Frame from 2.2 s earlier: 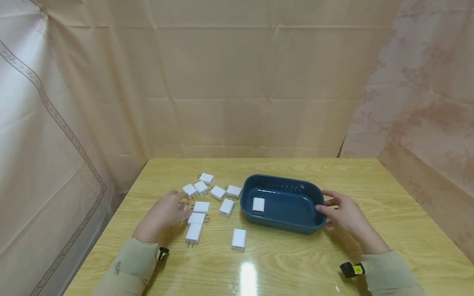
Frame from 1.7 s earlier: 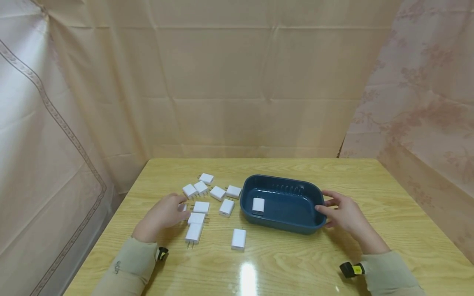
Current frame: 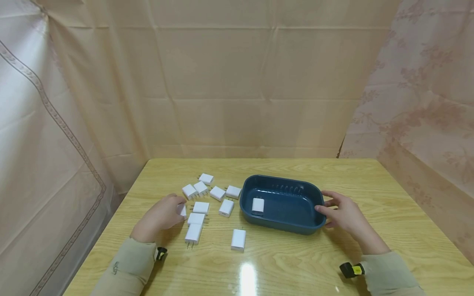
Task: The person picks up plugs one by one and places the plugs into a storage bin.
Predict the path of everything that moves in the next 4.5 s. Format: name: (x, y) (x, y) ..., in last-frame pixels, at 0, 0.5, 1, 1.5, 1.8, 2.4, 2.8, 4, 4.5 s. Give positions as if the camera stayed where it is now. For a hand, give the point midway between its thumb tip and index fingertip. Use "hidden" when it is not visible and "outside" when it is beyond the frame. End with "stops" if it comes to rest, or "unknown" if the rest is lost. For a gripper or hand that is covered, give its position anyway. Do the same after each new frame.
white charger plug: (182, 211) (181, 210) (185, 204) (195, 195) (205, 190) (226, 186) (240, 188) (264, 198) (268, 200)
left hand: (186, 211) (185, 209) (189, 203) (199, 194) (210, 189) (231, 185) (243, 187) (268, 199) (273, 200)

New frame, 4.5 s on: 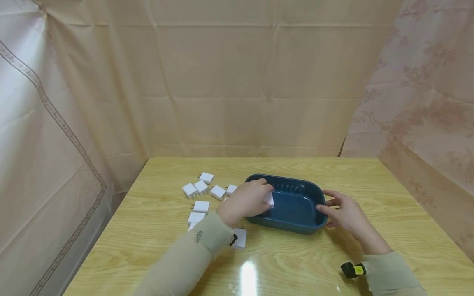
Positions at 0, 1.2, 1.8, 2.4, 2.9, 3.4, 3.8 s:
white charger plug: (269, 200) (282, 214) stops
left hand: (273, 200) (278, 204) (275, 203) (262, 198) (247, 196) (239, 196) (232, 196)

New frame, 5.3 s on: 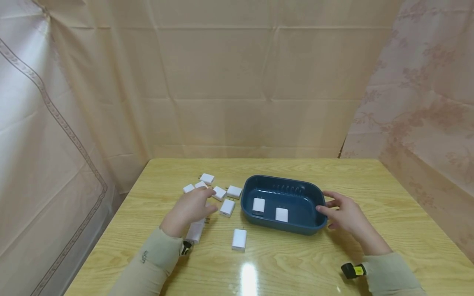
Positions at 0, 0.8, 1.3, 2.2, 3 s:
left hand: (217, 201) (210, 205) stops

